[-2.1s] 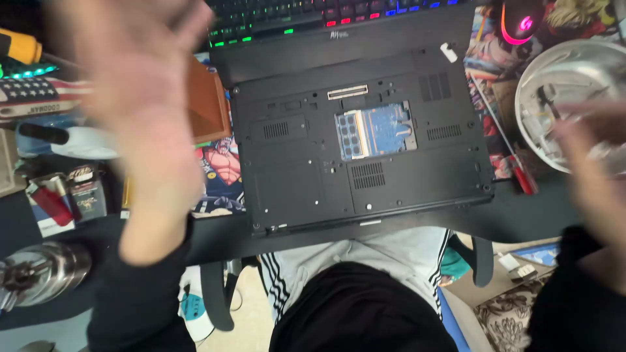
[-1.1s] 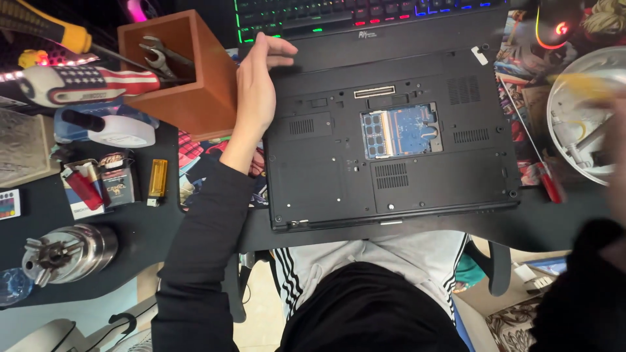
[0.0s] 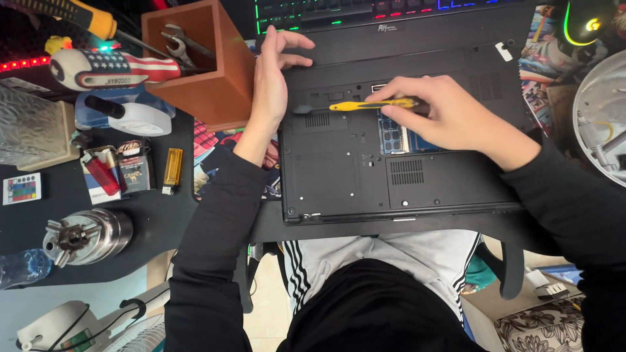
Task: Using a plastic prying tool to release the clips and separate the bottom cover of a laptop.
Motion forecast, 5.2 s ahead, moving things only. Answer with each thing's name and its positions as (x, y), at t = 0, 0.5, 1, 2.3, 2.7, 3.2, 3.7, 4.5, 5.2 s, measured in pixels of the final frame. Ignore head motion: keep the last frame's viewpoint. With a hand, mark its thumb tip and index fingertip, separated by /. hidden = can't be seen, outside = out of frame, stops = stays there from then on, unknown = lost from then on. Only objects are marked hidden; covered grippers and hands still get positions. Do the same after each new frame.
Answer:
yellow and black brush tool: (360, 106) (360, 105) (356, 120) (363, 92) (358, 107) (355, 130) (353, 135) (352, 146) (356, 151)
left hand: (269, 33)/(311, 51) (272, 34)/(312, 52) (274, 35)/(311, 53) (277, 37)/(314, 55) (278, 36)/(314, 56) (281, 37)/(313, 55) stops
right hand: (386, 107)/(370, 100) (384, 111)/(366, 107) (381, 115)/(363, 109) (385, 102)/(371, 95) (380, 115)/(366, 110) (377, 135)/(361, 130) (374, 137)/(359, 132) (375, 155)/(356, 152) (378, 146)/(361, 143)

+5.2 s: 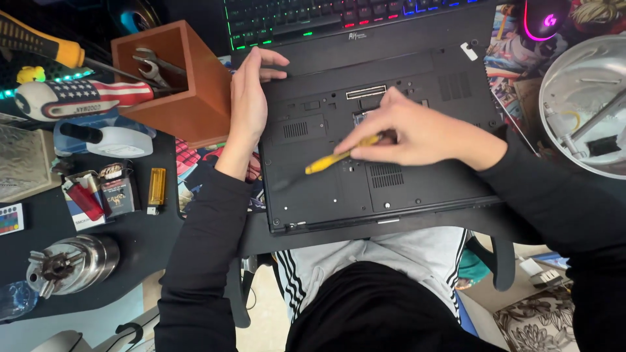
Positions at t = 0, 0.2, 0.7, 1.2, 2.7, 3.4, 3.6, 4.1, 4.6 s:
yellow and black brush tool: (333, 159) (333, 151) (331, 142) (331, 117) (332, 136) (331, 147) (330, 142) (332, 145) (326, 139)
right hand: (353, 153)/(337, 151) (354, 150)/(338, 147) (348, 132)/(333, 130) (350, 119)/(337, 116) (348, 135)/(334, 131) (350, 150)/(333, 146) (350, 141)/(332, 140) (353, 140)/(334, 140) (349, 137)/(330, 136)

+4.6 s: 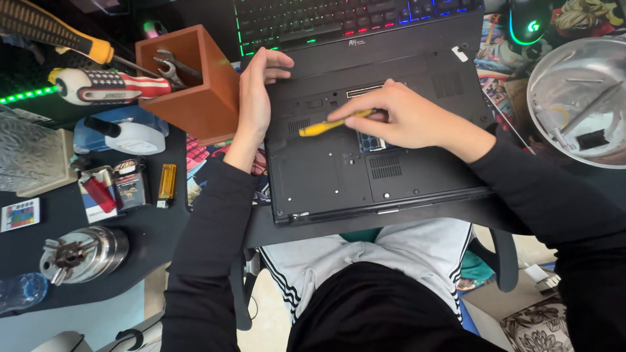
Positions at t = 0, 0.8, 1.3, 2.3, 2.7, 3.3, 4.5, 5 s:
yellow and black brush tool: (328, 126) (333, 120) (334, 118) (336, 120) (336, 120) (329, 114) (324, 128) (329, 144)
left hand: (261, 52)/(290, 67) (270, 58)/(294, 70) (98, 85)/(70, 33) (204, 47)/(168, 50) (235, 10)/(193, 20) (246, 67)/(280, 58) (232, 67)/(273, 57) (236, 67)/(274, 61)
right hand: (349, 123)/(331, 123) (353, 121)/(335, 117) (354, 117)/(336, 115) (357, 119)/(339, 116) (353, 118)/(337, 117) (348, 113)/(332, 109) (342, 121)/(325, 123) (342, 133)/(327, 135)

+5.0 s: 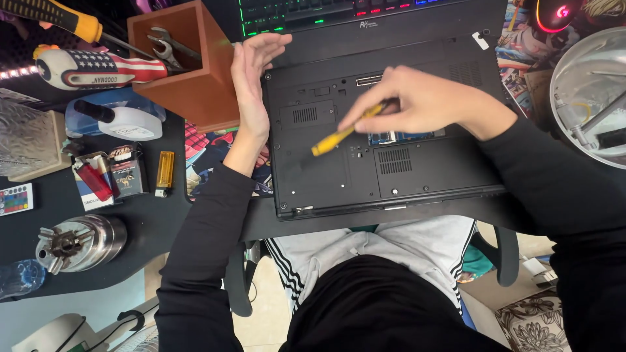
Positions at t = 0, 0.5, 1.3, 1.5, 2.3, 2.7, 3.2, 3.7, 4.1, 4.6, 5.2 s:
yellow and black brush tool: (338, 138) (337, 132) (342, 109) (343, 103) (337, 102) (338, 134) (349, 156) (351, 129) (349, 105) (350, 88) (337, 162)
left hand: (239, 51)/(281, 44) (264, 56)/(287, 48) (278, 59)/(291, 59) (277, 60)/(286, 56) stops
right hand: (353, 127)/(336, 128) (355, 130)/(341, 131) (359, 101)/(347, 97) (359, 93)/(348, 90) (356, 102)/(341, 99) (354, 129)/(338, 130) (360, 146)/(347, 151) (360, 113)/(353, 115) (360, 89)/(353, 91) (362, 80)/(357, 82) (348, 153)/(335, 153)

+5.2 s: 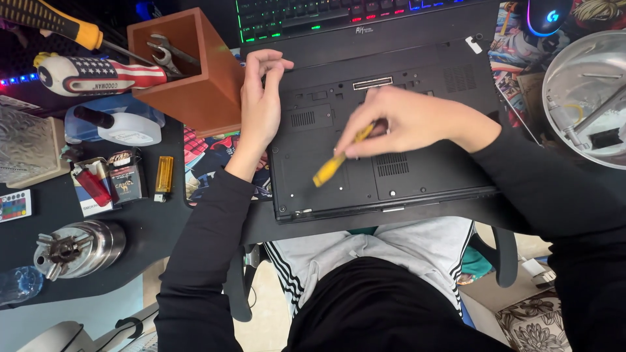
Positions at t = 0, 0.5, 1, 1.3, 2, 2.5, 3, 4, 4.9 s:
yellow and black brush tool: (335, 163) (336, 171) (344, 141) (345, 138) (344, 93) (345, 85) (344, 107) (350, 170) (347, 146)
right hand: (346, 154)/(333, 154) (346, 165)/(334, 169) (355, 135)/(345, 136) (357, 124)/(345, 123) (355, 91)/(349, 94) (356, 85)/(350, 86) (355, 92)/(349, 94) (354, 160)/(346, 163) (356, 140)/(346, 140)

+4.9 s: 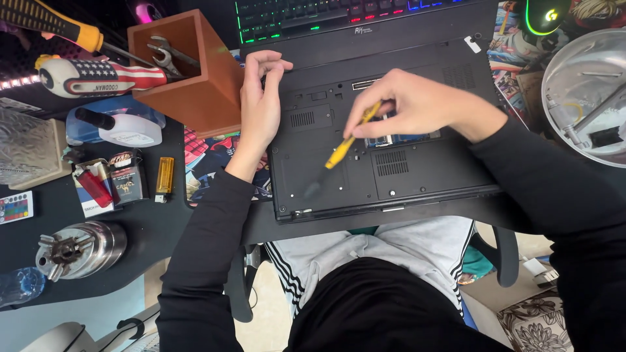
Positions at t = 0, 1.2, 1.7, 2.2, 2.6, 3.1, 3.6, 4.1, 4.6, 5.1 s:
yellow and black brush tool: (346, 146) (344, 142) (346, 129) (346, 97) (347, 85) (347, 84) (336, 154) (348, 157) (344, 105) (348, 78)
right hand: (356, 139)/(345, 140) (354, 138)/(343, 137) (355, 113)/(348, 114) (357, 90)/(350, 91) (360, 75)/(356, 75) (360, 79)/(355, 78) (350, 150)/(337, 150) (357, 143)/(346, 143) (355, 96)/(349, 98) (360, 73)/(357, 76)

